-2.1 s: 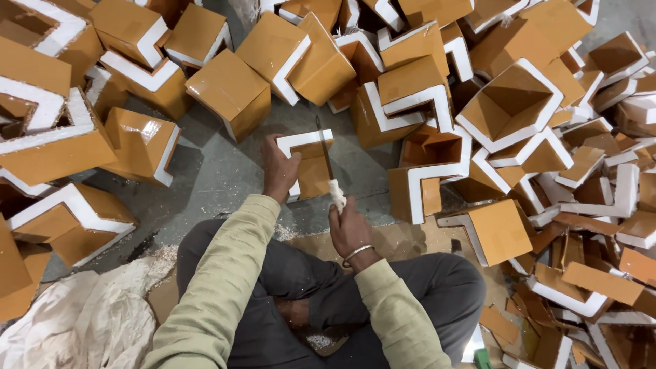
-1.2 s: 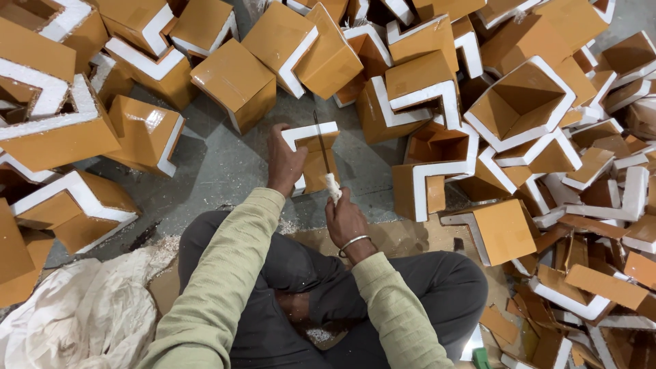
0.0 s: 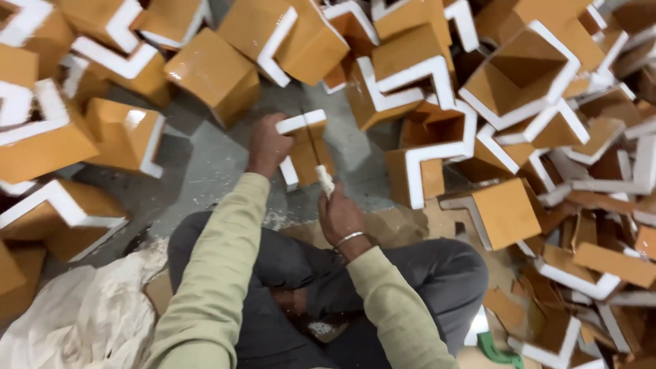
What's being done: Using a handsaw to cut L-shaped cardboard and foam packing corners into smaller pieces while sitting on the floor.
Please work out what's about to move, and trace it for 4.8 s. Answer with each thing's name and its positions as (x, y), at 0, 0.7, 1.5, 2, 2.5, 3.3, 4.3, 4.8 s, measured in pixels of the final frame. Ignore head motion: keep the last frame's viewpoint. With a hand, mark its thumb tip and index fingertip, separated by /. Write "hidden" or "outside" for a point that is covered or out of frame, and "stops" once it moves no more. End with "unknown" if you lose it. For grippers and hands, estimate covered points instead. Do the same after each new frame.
handsaw blade with white wrapped handle: (319, 162) (323, 161) (322, 146) (319, 145) (318, 142) (313, 138) (317, 148) (315, 152)
left hand: (289, 133)/(287, 122) (297, 135)/(296, 121) (294, 132)/(294, 119) (295, 134)/(295, 125) (296, 136)/(296, 124) (296, 135)/(295, 130) (304, 139)/(301, 134) (300, 138)/(300, 133)
right hand: (320, 195)/(333, 193) (327, 194)/(338, 188) (328, 181)/(341, 178) (322, 182)/(333, 181) (320, 172)/(331, 173) (319, 164)/(328, 166) (319, 172)/(326, 175) (325, 180)/(331, 174)

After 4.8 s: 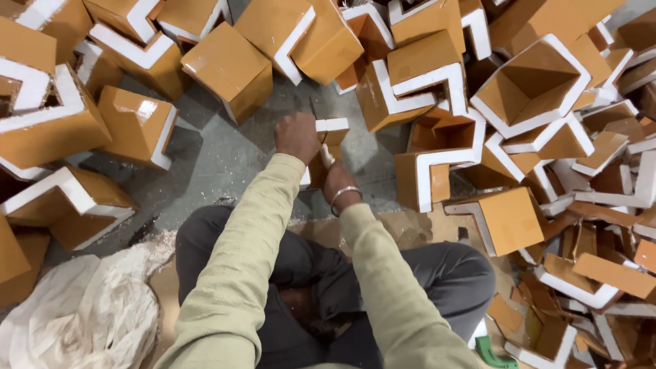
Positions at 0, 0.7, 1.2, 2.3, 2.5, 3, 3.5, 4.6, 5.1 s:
handsaw blade with white wrapped handle: (323, 147) (336, 159) (343, 166) (336, 151) (334, 141) (339, 174) (332, 168) (341, 164) (344, 179)
small cardboard and foam packing corner: (320, 152) (327, 142) (332, 144) (332, 144) (330, 136) (332, 150) (324, 135) (328, 113) (321, 137)
left hand: (310, 131)/(310, 126) (318, 123)/(311, 106) (322, 123)/(320, 115) (322, 144)/(308, 107) (314, 130)/(310, 108) (314, 135)/(313, 117) (306, 126)/(305, 105) (311, 85)/(305, 83) (299, 90)/(289, 79)
right hand: (331, 175)/(336, 170) (328, 169)/(330, 156) (340, 169)/(349, 166) (334, 169)/(345, 164) (335, 166)/(345, 163) (341, 195)/(349, 193) (333, 196)/(344, 194) (346, 206)/(354, 200) (351, 218)/(364, 216)

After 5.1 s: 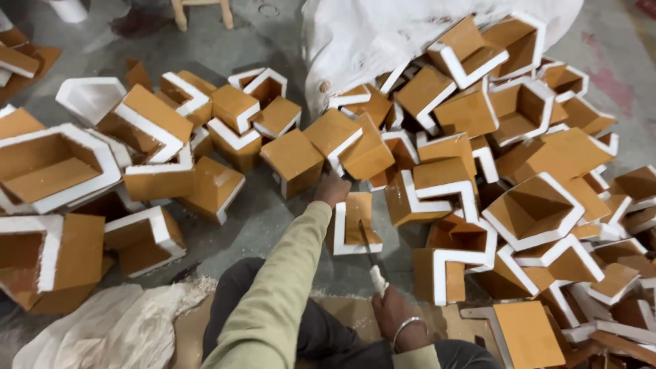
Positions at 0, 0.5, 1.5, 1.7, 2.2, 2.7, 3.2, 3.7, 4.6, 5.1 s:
handsaw blade with white wrapped handle: (372, 260) (374, 243) (369, 235) (369, 233) (368, 237) (369, 259) (368, 256) (368, 251) (376, 261) (375, 260)
small cardboard and foam packing corner: (355, 223) (357, 210) (356, 210) (355, 210) (356, 206) (359, 213) (360, 212) (363, 212) (362, 236) (363, 228)
left hand: (343, 184)/(337, 175) (352, 236)/(358, 219) (354, 220)/(354, 220) (353, 221)/(355, 221) (357, 224)/(354, 220) (358, 222)/(357, 219) (360, 224)/(358, 220) (359, 222)/(358, 218) (399, 238)/(373, 221) (398, 234)/(373, 218)
right hand: (375, 297)/(386, 299) (375, 280)/(385, 285) (369, 268)/(378, 271) (369, 268)/(378, 271) (369, 275)/(379, 279) (368, 285)/(379, 287) (366, 280)/(375, 283) (368, 270)/(372, 277) (376, 276)/(385, 279) (377, 288)/(385, 287)

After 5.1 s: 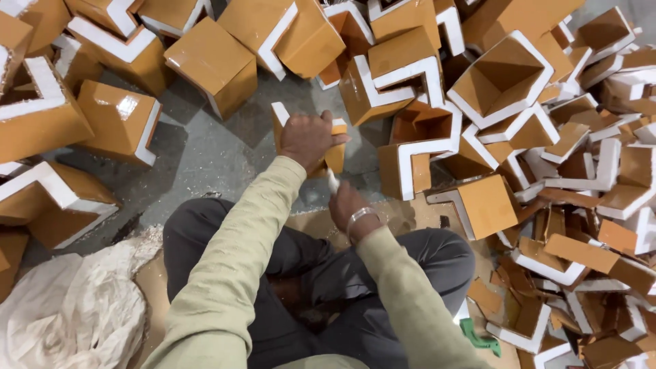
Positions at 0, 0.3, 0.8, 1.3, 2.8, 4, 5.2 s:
handsaw blade with white wrapped handle: (330, 174) (330, 173) (322, 169) (320, 162) (310, 232) (350, 180) (341, 184)
small cardboard and foam packing corner: (310, 144) (308, 139) (308, 142) (307, 137) hidden (284, 135) outside
cardboard and foam offcut strip: hidden hidden (327, 135) (325, 131) (502, 150) hidden hidden
left hand: (349, 144)/(319, 130) (348, 134)/(320, 121) (338, 119)/(313, 107) (334, 117)/(304, 111) (516, 162)/(505, 104) (286, 164)/(279, 137) outside
right hand: (335, 202)/(344, 199) (334, 197)/(343, 194) (329, 194)/(339, 194) (331, 196)/(338, 197) (315, 247)/(317, 246) (356, 211)/(368, 215) (353, 217)/(363, 218)

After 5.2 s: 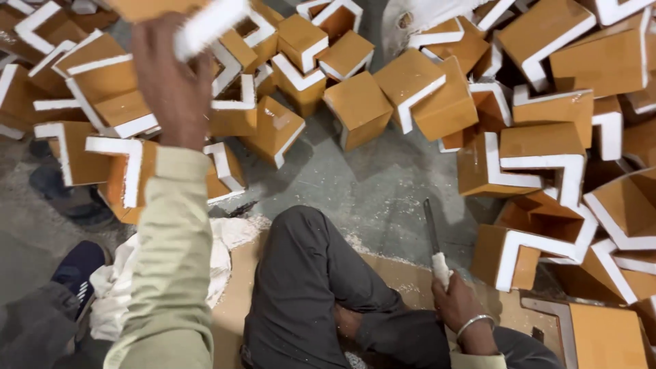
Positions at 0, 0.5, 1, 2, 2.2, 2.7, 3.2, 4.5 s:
handsaw blade with white wrapped handle: (434, 244) (437, 245) (444, 237) (469, 208) (464, 212) (455, 226) (498, 226) (539, 244)
small cardboard and foam packing corner: (179, 15) (181, 44) (145, 48) stops
dark flip-flop with grey straps: (70, 200) (70, 200) (70, 200) (159, 279) (191, 265) (213, 260) (247, 248) (301, 209)
left hand: (212, 60)/(189, 23) (180, 59)/(151, 19) (377, 167)/(371, 166) (123, 272)/(110, 250) (169, 268)/(156, 244) (206, 251)/(206, 232) (262, 237)/(250, 223) (310, 218)/(309, 192)
right hand: (435, 280)/(444, 286) (437, 281)/(446, 289) (448, 274)/(464, 280) (477, 239)/(486, 239) (470, 252)/(480, 253) (459, 265)/(473, 269) (487, 279)/(493, 278) (513, 304)/(525, 310)

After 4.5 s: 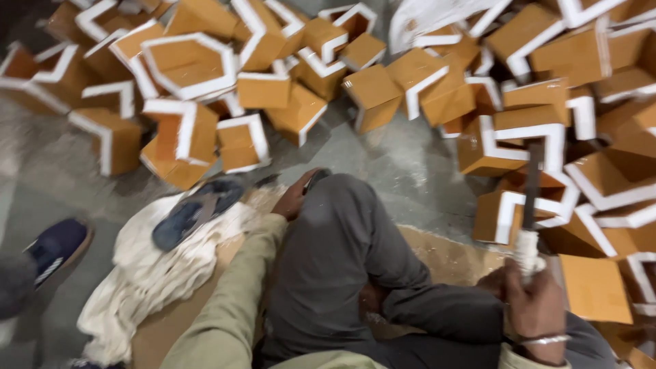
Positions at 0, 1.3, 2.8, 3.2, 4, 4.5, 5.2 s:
handsaw blade with white wrapped handle: (531, 210) (531, 210) hidden (616, 258) outside outside outside
dark flip-flop with grey straps: (316, 180) hidden (404, 231) stops
dark flip-flop with grey straps: (197, 213) (197, 213) (217, 200) (247, 196) (597, 214) (546, 223) (515, 239)
left hand: (321, 194)/(321, 172) (339, 207)/(341, 190) (225, 198)/(213, 187) (255, 189)/(252, 178) (554, 162)/(559, 151) (520, 177)/(518, 168) (510, 216)/(509, 201)
right hand: (508, 264)/(519, 272) (508, 265)/(524, 257) (621, 258)/(633, 248) (616, 289)/(634, 279) outside outside outside/(649, 323)

